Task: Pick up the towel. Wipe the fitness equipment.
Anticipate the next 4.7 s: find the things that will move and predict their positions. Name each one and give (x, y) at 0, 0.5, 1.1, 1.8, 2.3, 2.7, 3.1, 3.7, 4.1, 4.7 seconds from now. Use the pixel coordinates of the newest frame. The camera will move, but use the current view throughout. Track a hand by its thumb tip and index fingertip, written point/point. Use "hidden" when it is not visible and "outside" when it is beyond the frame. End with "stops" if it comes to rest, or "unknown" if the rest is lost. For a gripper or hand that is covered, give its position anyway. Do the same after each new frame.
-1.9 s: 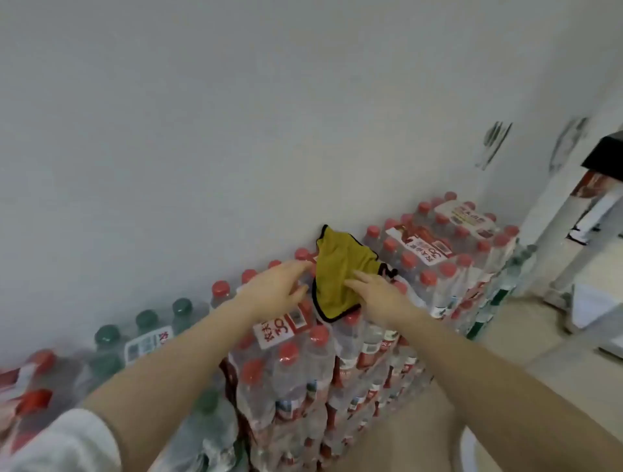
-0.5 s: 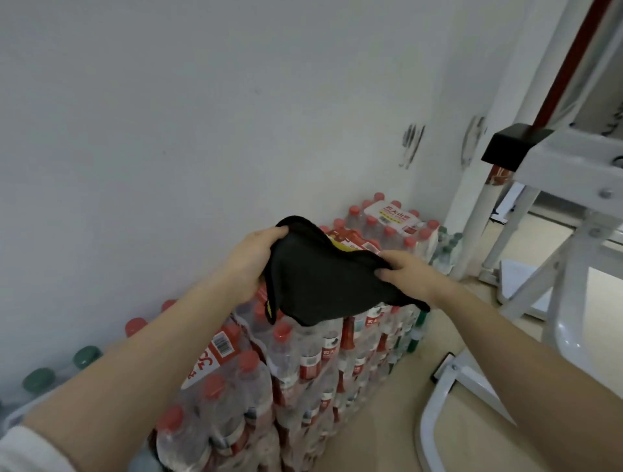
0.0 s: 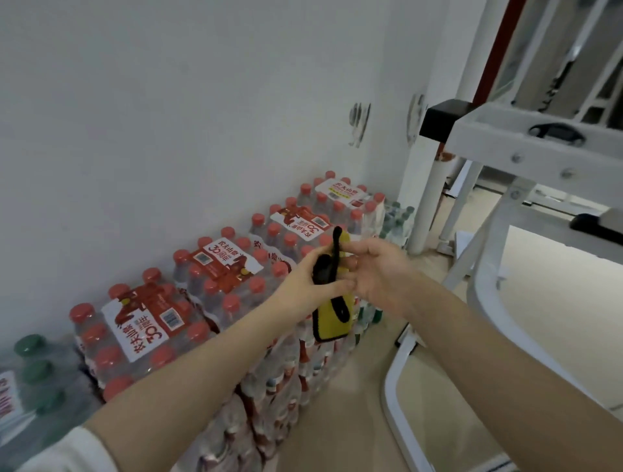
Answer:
yellow and black towel: (333, 287) (374, 272) (414, 221) (496, 232) (501, 211) (500, 215) (498, 217) (497, 220) (496, 218) (492, 233)
left hand: (353, 276)/(346, 250) (343, 239)/(346, 240) (407, 214)/(414, 206) (469, 225)/(470, 220) (493, 244)/(488, 229) (495, 241)/(491, 235) (466, 241)/(463, 237) (475, 237)/(480, 235) (491, 248)/(488, 242) (460, 237)/(464, 237)
right hand: (342, 247)/(323, 248) (391, 268)/(386, 259) (414, 206)/(423, 185) (480, 239)/(478, 240) (498, 213)/(495, 209) (494, 219)/(487, 220) (487, 224)/(484, 232) (486, 223)/(473, 229) (488, 218)/(486, 216) (478, 240)/(473, 250)

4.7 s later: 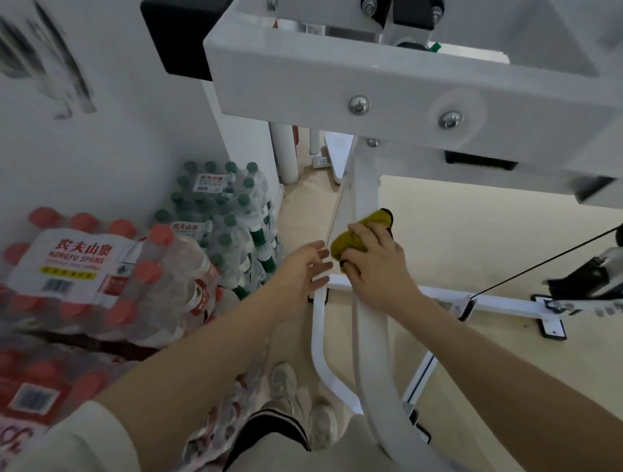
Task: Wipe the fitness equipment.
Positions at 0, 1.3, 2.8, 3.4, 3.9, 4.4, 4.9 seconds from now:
yellow and black towel: (361, 234) (412, 419) outside (386, 397) (368, 320) (360, 222) (361, 192)
left hand: (320, 262)/(326, 245) (379, 368)/(371, 318) (389, 465)/(377, 410) (332, 310)/(345, 302) (327, 273)/(354, 282) (327, 212)/(351, 216) (322, 214)/(352, 224)
right hand: (345, 263)/(344, 269) (408, 453)/(412, 403) outside (369, 436)/(384, 377) (346, 337)/(364, 300) (342, 237)/(354, 195) (349, 219)/(347, 218)

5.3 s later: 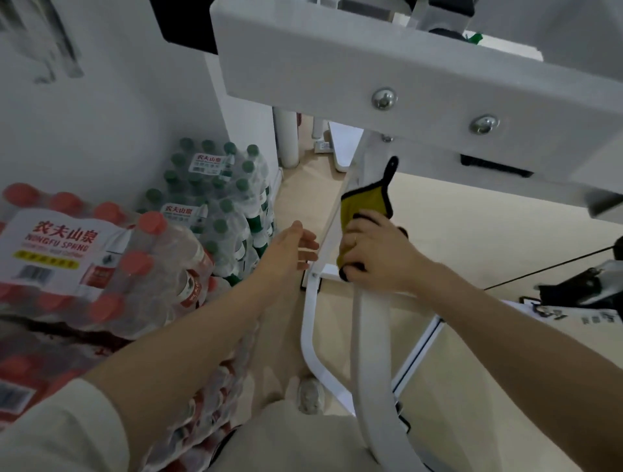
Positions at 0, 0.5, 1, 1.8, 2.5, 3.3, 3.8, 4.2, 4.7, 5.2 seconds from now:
yellow and black towel: (366, 214) (367, 229) (366, 213) (376, 202) (391, 216) (377, 338) (382, 427) outside (413, 462) (301, 469)
left hand: (296, 221)/(316, 240) (318, 241)/(333, 249) (375, 284)/(373, 242) (370, 283)/(360, 243) (373, 266)/(361, 215) (332, 350)/(356, 315) (349, 456)/(369, 415) outside/(377, 415) outside/(375, 450) (252, 427)/(265, 407)
right hand: (347, 264)/(355, 275) (348, 258)/(341, 237) (354, 235)/(355, 197) (368, 211)/(380, 178) (382, 186)/(371, 205) (357, 361)/(391, 307) outside/(398, 422) outside outside outside/(306, 438)

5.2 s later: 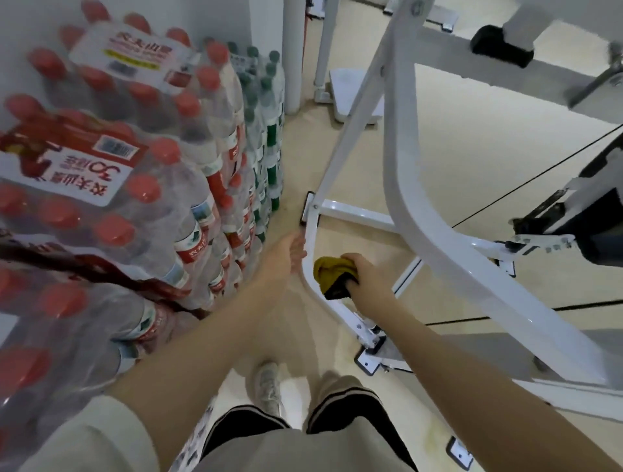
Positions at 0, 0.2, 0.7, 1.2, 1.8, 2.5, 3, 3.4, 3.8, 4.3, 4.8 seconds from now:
yellow and black towel: (335, 275) (332, 278) (332, 253) (309, 224) (305, 224) (306, 227) (305, 242) (301, 245) (306, 236) (304, 235) (305, 251)
left hand: (299, 233)/(304, 232) (295, 235)/(296, 232) (301, 244)/(300, 237) (297, 246)/(297, 238) (308, 251)/(306, 250) (307, 251)/(304, 248) (308, 253)/(305, 251) (292, 262)/(289, 255) (287, 264)/(291, 262) (306, 271)/(303, 260) (303, 273)/(303, 265)
right hand: (346, 275)/(339, 255) (341, 270)/(347, 264) (337, 249)/(339, 249) (313, 225)/(313, 218) (302, 227)/(307, 228) (308, 233)/(309, 224) (306, 247)/(316, 235) (296, 253)/(299, 255) (301, 246)/(299, 238) (306, 242)/(314, 232) (309, 256)/(313, 242)

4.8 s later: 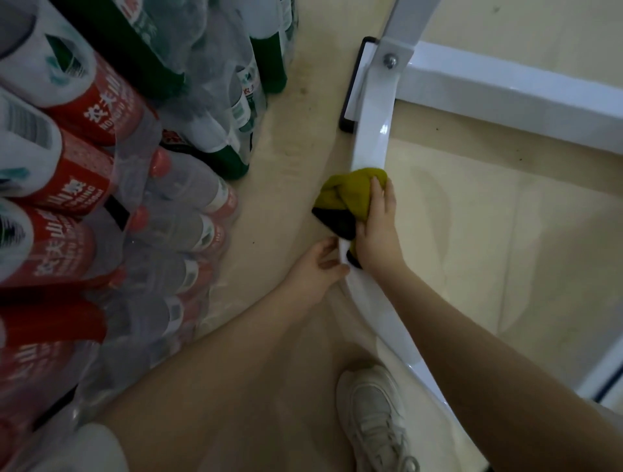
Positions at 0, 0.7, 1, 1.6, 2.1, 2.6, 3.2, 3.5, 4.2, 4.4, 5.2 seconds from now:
yellow and black towel: (349, 202) (374, 320) (361, 300) (384, 336) (434, 388) (478, 438) outside outside (519, 446) outside outside
left hand: (343, 267)/(342, 242) (347, 272)/(355, 255) (357, 294)/(366, 260) (381, 312)/(363, 261) (429, 365)/(385, 301) (432, 361)/(384, 305) (428, 431)/(462, 396) (420, 434)/(461, 398) (422, 431)/(464, 401) (426, 444)/(461, 403) outside
right hand: (362, 219)/(375, 177) (374, 347)/(381, 300) (348, 320)/(378, 283) (389, 364)/(413, 311) (457, 408)/(478, 356) (483, 451)/(490, 403) outside outside outside/(488, 430) outside/(514, 462) outside

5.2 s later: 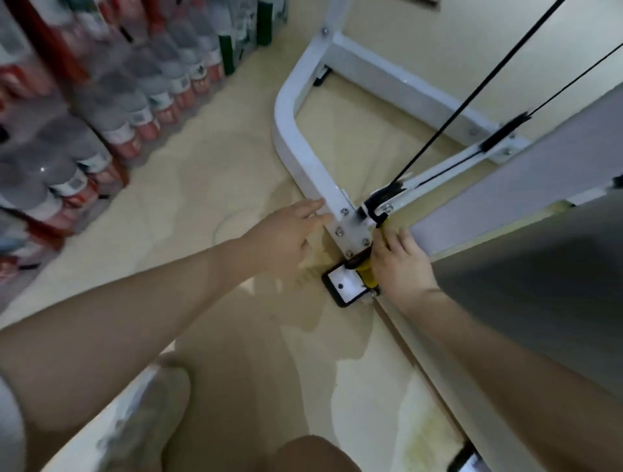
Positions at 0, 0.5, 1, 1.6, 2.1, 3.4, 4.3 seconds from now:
yellow and black towel: (372, 265) (384, 235) (426, 207) outside outside hidden hidden
left hand: (304, 234)/(329, 204) (314, 256)/(331, 233) (357, 244)/(378, 217) (467, 223)/(480, 175) (459, 201)/(494, 161) unknown
right hand: (386, 274)/(386, 261) (424, 222)/(429, 209) (461, 195)/(476, 198) outside outside unknown

